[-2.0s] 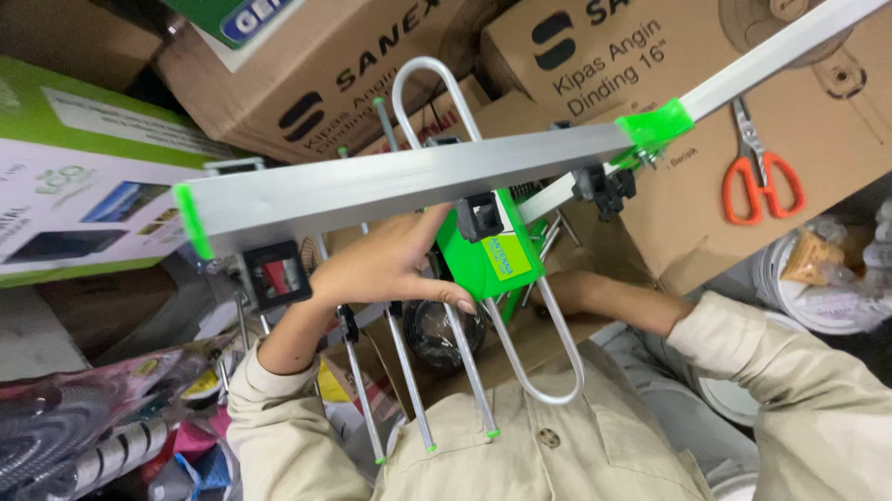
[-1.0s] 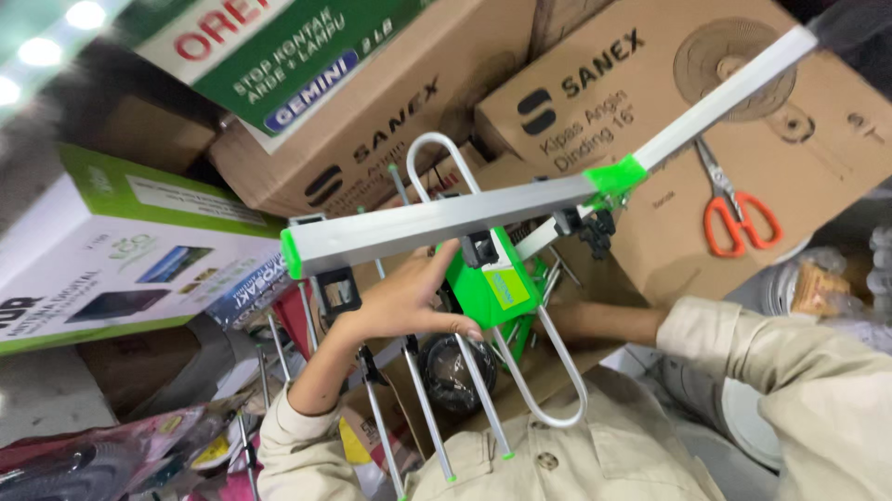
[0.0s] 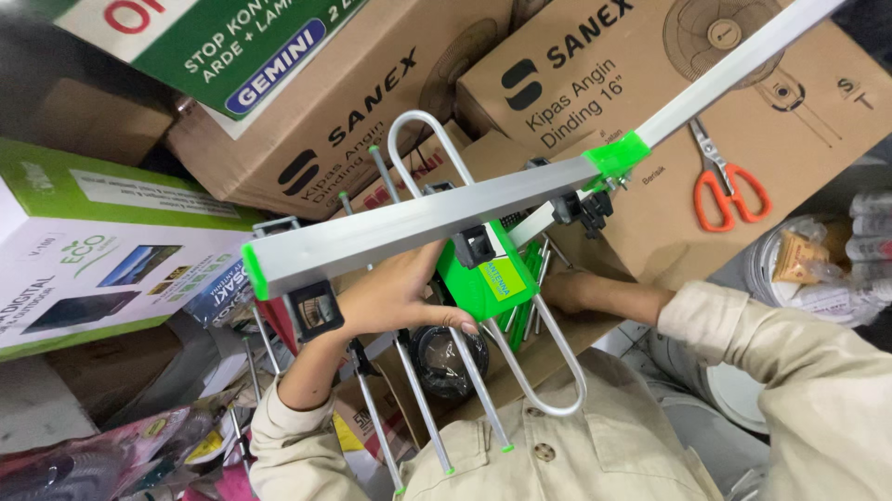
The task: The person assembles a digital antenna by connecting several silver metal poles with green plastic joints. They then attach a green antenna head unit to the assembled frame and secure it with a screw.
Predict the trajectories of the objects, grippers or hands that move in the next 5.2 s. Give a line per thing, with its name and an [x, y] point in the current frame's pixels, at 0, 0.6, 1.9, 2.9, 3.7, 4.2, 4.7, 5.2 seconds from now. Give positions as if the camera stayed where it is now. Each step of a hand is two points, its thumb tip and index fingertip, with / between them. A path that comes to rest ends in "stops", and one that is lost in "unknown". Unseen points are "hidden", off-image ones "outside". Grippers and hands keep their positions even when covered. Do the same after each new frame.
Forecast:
silver antenna assembly with green head unit: [485, 271] [482, 262] [469, 237] [480, 253] [487, 245] [485, 250] [477, 240] [485, 235]
left hand: [467, 334]/[454, 217] [462, 328]/[441, 223] [461, 233]/[456, 166] [475, 263]/[462, 182] [485, 260]/[473, 181] [479, 259]/[465, 184] [471, 248]/[460, 175] [482, 243]/[471, 171]
right hand: [558, 310]/[544, 305] [550, 322]/[543, 311] [525, 256]/[526, 244] [517, 250]/[537, 236] [527, 247]/[518, 244] [531, 254]/[525, 239] [510, 305]/[506, 303] [490, 285]/[483, 277]

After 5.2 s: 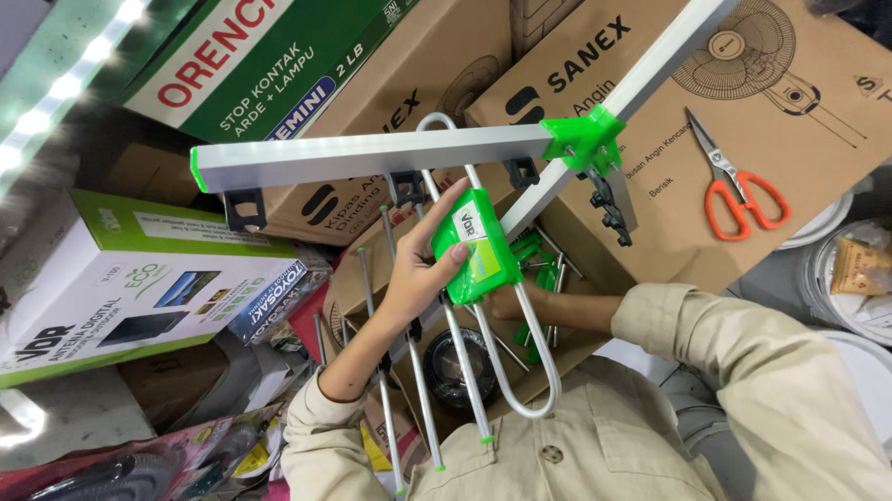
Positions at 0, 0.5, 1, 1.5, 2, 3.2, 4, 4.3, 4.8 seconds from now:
silver antenna assembly with green head unit: [472, 242] [466, 240] [460, 241] [468, 247] [476, 251] [481, 256] stops
small metal screw: hidden hidden [552, 266] [546, 271] [521, 252] hidden hidden hidden hidden
left hand: [468, 249]/[460, 185] [459, 246]/[450, 183] [451, 245]/[445, 181] [462, 254]/[456, 189] [471, 257]/[465, 193] [475, 263]/[470, 198] [480, 269]/[473, 202] stops
right hand: [501, 295]/[494, 288] [494, 308]/[463, 303] [561, 282]/[558, 281] [558, 282]/[565, 267] [537, 255]/[539, 242] [524, 257]/[531, 239] [527, 243]/[518, 242] [528, 249]/[524, 246] [523, 252]/[528, 244]

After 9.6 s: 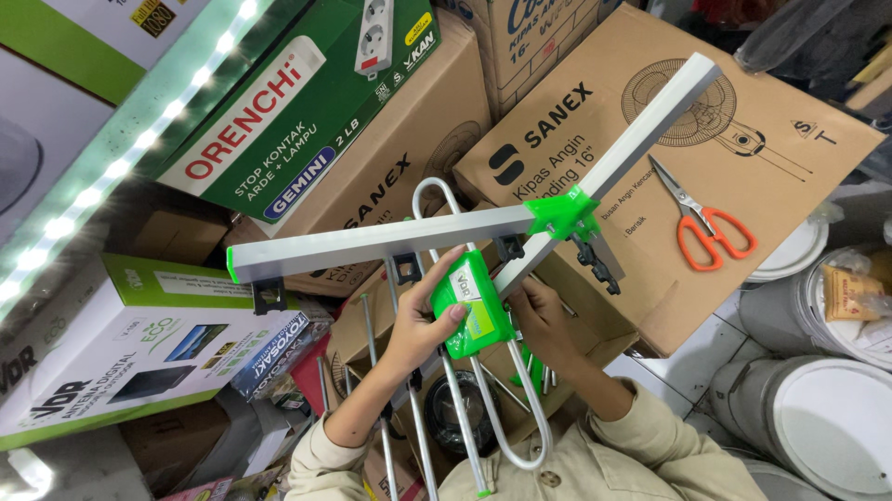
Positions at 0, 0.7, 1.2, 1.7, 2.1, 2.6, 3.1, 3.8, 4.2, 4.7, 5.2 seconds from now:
right hand: [511, 287]/[495, 294] [508, 301]/[508, 287] [511, 299]/[510, 286] [512, 290]/[503, 291] [515, 292]/[501, 291] [512, 301]/[510, 288] [519, 300]/[514, 287] [513, 305]/[516, 283] [521, 302]/[524, 284] [511, 320]/[513, 287] [513, 322]/[524, 285]

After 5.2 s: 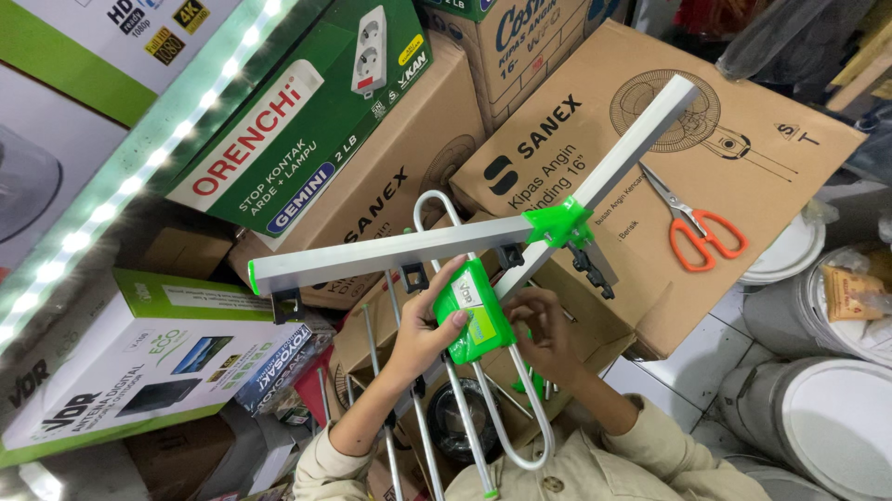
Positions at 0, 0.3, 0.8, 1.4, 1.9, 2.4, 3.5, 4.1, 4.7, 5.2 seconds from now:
silver antenna assembly with green head unit: [470, 308] [471, 307] [474, 309] [476, 307] [474, 308] [483, 311] [487, 312] [491, 319] stops
left hand: [466, 316]/[460, 260] [468, 315]/[462, 261] [470, 315]/[463, 262] [471, 313]/[465, 259] [470, 314]/[464, 260] [478, 317]/[477, 291] [482, 317]/[478, 270] [484, 323]/[481, 288] [473, 313]/[478, 285] [478, 320]/[479, 287]
right hand: [509, 329]/[518, 292] [513, 319]/[521, 289] [509, 310]/[510, 292] [510, 315]/[513, 293] [509, 307]/[516, 295] [516, 311]/[505, 303] [522, 312]/[525, 299] [527, 314]/[519, 307] [528, 315]/[529, 297] [530, 303]/[521, 298]

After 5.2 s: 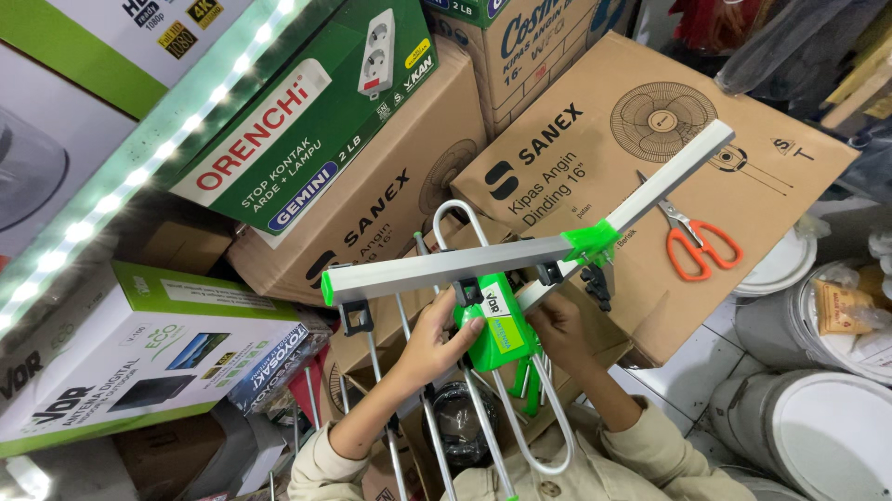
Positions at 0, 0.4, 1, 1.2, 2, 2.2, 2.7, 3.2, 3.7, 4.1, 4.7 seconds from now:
left hand: [481, 323]/[481, 291] [480, 321]/[480, 289] [479, 320]/[479, 284] [479, 319]/[479, 284] [481, 322]/[482, 291] [481, 325]/[481, 296] [481, 320]/[472, 286] [482, 325]/[480, 288] [483, 321]/[471, 274] [489, 329]/[484, 272] [493, 331]/[485, 279]

